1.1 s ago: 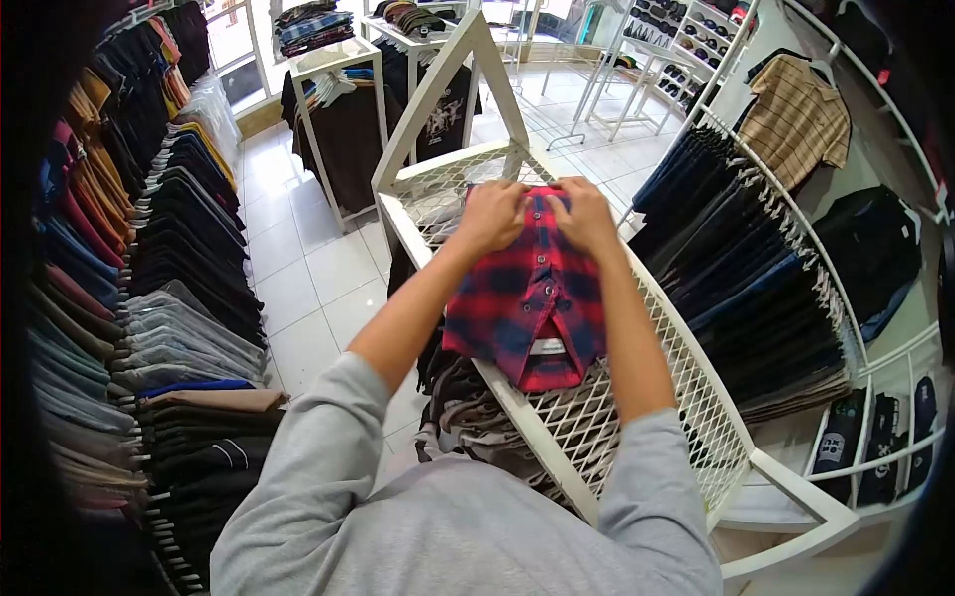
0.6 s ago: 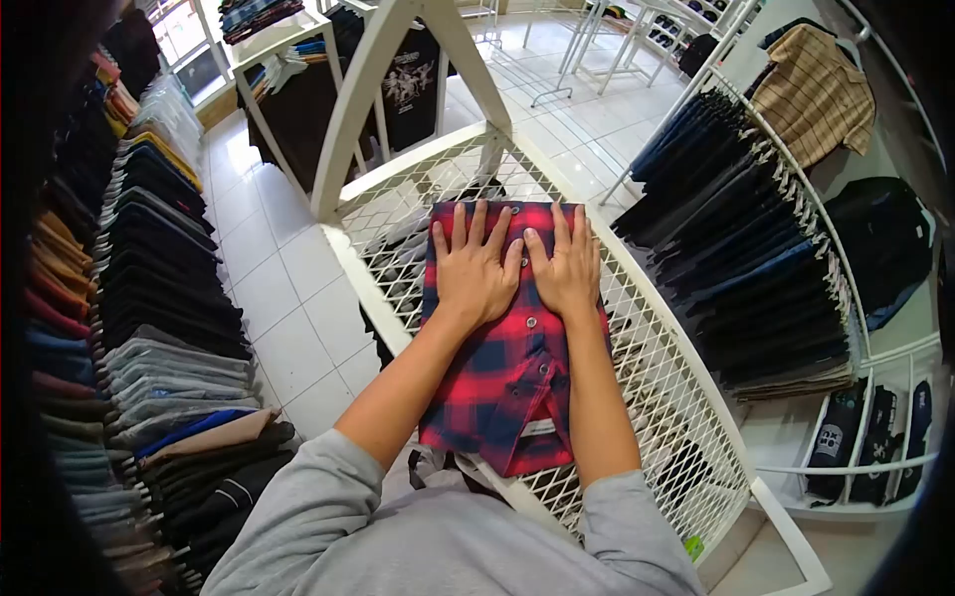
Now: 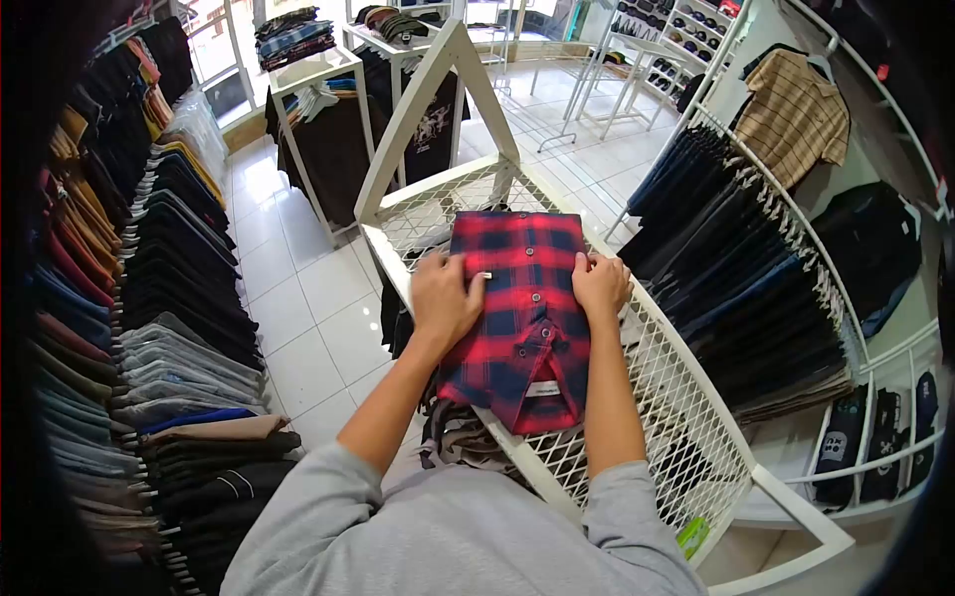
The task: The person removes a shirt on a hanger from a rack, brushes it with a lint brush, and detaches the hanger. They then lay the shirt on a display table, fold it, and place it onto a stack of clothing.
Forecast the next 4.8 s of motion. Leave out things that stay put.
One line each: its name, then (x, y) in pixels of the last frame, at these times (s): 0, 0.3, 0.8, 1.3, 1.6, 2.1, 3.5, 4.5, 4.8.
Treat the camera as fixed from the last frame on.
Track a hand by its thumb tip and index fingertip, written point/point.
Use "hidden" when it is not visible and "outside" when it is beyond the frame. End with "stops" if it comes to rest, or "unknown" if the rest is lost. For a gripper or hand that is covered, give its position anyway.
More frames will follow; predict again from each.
red and navy plaid shirt: (518, 310) (517, 312) (505, 314) (262, 222) (252, 208) (261, 127) (263, 43) (286, 34) (279, 31)
left hand: (486, 274)/(461, 258) (473, 327)/(433, 324) (448, 320)/(454, 307) (220, 225)/(236, 210) (220, 206)/(232, 200) (237, 132)/(243, 132) (240, 49)/(255, 43) (276, 31)/(285, 34) (272, 29)/(282, 26)
right hand: (579, 255)/(592, 261) (580, 256)/(592, 266) (576, 249)/(570, 254) (296, 214)/(320, 196) (285, 185)/(297, 177) (287, 108)/(292, 106) (284, 34)/(291, 33) (290, 31)/(298, 35) (281, 28)/(291, 28)

